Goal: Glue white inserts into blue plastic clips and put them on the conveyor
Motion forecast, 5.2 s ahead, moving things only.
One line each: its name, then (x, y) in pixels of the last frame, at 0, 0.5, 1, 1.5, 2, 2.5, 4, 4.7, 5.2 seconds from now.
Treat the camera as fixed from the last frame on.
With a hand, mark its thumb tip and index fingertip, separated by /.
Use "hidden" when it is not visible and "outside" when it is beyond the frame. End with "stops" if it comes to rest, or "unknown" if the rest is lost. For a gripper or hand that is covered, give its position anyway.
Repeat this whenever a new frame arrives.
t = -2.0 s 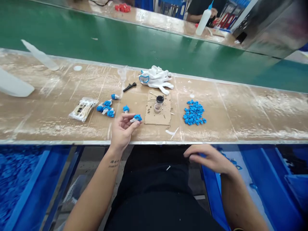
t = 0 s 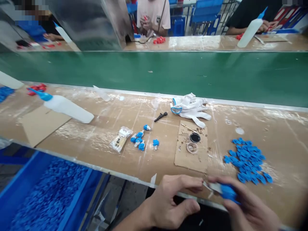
blue clip with white insert: (156, 144) (159, 142) (164, 144) (171, 151) (175, 154) (180, 154) (174, 156) (186, 163) (192, 166)
wooden glue swab: (194, 150) (194, 150) (194, 150) (196, 147) (191, 147) (202, 149) (196, 150) stops
small blue plastic cap: hidden hidden hidden hidden hidden hidden hidden (235, 168) (195, 173)
left hand: (195, 198)/(200, 181) (157, 147)/(166, 147) (165, 149)/(162, 143) (173, 152)/(173, 147) (178, 158)/(175, 149) (186, 162)/(182, 152) (177, 160)/(175, 153) (188, 170)/(188, 162) (194, 177)/(195, 165)

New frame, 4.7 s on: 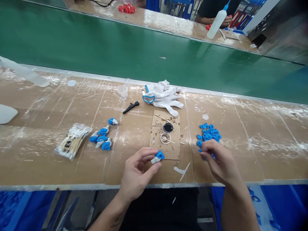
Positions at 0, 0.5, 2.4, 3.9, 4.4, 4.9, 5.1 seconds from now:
blue clip with white insert: (113, 121) (113, 121) (114, 120) (157, 153) (154, 155) (151, 155) (152, 157)
wooden glue swab: (168, 140) (168, 140) hidden (167, 154) (175, 147) (168, 141) (168, 141)
small blue plastic cap: (200, 151) (166, 165) hidden hidden hidden hidden hidden
left hand: (159, 163)/(160, 155) (165, 169)/(166, 157) (115, 124)/(116, 119) (161, 157)/(157, 151) (158, 157)/(156, 153) (152, 158)/(150, 153) (154, 160)/(152, 154)
right hand: (200, 151)/(201, 156) (171, 163)/(168, 164) (199, 156)/(201, 148) (173, 155)/(175, 159) (182, 146)/(186, 149) (207, 126)/(206, 126) (203, 125)/(201, 126)

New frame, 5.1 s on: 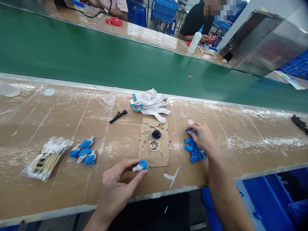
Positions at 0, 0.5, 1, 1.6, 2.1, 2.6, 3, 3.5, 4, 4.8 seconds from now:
blue clip with white insert: (141, 166) (150, 168) (153, 169) (149, 181) hidden hidden hidden hidden hidden hidden
blue clip with white insert: (88, 143) (88, 143) (88, 143) (88, 143) (92, 142) (95, 142) (108, 157) (129, 159) (144, 167) (124, 163)
wooden glue swab: (157, 148) (157, 148) (157, 148) (157, 148) (157, 148) (157, 148) (155, 147) (154, 146) (153, 170) (156, 150)
small blue plastic cap: (191, 131) (167, 175) (155, 175) (152, 182) hidden hidden hidden hidden hidden hidden
left hand: (143, 169)/(140, 163) (154, 173)/(153, 165) (155, 183)/(155, 169) (150, 188)/(156, 185) (99, 157)/(96, 144) (94, 142)/(98, 140) (104, 156)/(106, 147) (134, 162)/(135, 154) (155, 177)/(147, 163) (122, 166)/(127, 153)
right hand: (188, 129)/(187, 130) (164, 179)/(164, 177) (155, 176)/(157, 178) (151, 185)/(145, 174) unknown

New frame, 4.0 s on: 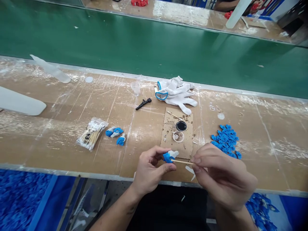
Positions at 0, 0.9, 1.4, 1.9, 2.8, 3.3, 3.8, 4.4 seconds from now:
blue clip with white insert: (170, 156) (151, 148) (153, 151) (167, 157) (177, 182) hidden hidden hidden
blue clip with white insert: (121, 140) (121, 140) (121, 140) (121, 140) (121, 140) (121, 141) (139, 140) (151, 145)
wooden glue swab: (183, 162) (182, 141) (182, 141) (182, 141) (182, 141) (182, 141) (182, 141) (177, 138)
left hand: (181, 168)/(173, 153) (149, 151)/(152, 140) (144, 145)/(154, 143) (161, 151)/(166, 150) (174, 184)/(187, 170) (127, 145)/(126, 136) (138, 142)/(138, 134) (153, 147)/(154, 137)
right hand: (193, 163)/(193, 166) (191, 143)/(189, 139) (213, 135)/(211, 140) unknown

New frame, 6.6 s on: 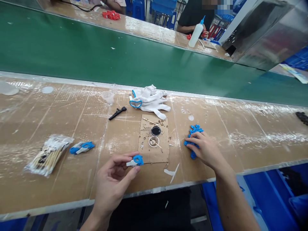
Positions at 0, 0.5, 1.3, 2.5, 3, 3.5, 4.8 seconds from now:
blue clip with white insert: (136, 161) (145, 167) (145, 169) (139, 201) hidden hidden hidden
blue clip with white insert: (87, 146) (87, 146) (87, 146) (87, 146) (87, 148) (97, 143) (140, 159)
wooden glue swab: (156, 144) (156, 144) (156, 144) (156, 144) (156, 144) (156, 144) (149, 159)
small blue plastic cap: (188, 143) (170, 159) (153, 167) (151, 188) hidden hidden hidden
left hand: (138, 165)/(131, 163) (150, 171)/(146, 167) (148, 176)/(150, 175) (143, 197)/(137, 191) (83, 155)/(86, 147) (93, 150)/(98, 141) (132, 154)/(140, 148)
right hand: (189, 142)/(186, 142) (172, 161)/(169, 160) (153, 172)/(150, 166) unknown

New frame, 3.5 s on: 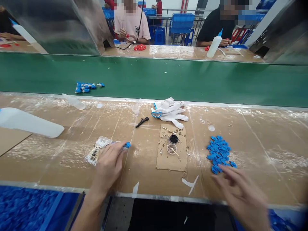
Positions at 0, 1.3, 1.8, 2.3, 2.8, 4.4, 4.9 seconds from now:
blue clip with white insert: (127, 145) (159, 163) (160, 165) (155, 163) (153, 164) hidden hidden
wooden glue swab: (174, 151) (168, 162) (165, 164) (171, 150) (174, 151) stops
left hand: (125, 150)/(128, 143) (154, 156)/(160, 153) (154, 159)/(161, 154) (149, 161)/(153, 153) (149, 163)/(150, 160) (146, 140)/(148, 133) (135, 92)/(131, 84)
right hand: (213, 176)/(214, 166) (175, 165)/(173, 165) (170, 166)/(168, 169) (175, 155)/(172, 154) (211, 156)/(208, 157) unknown

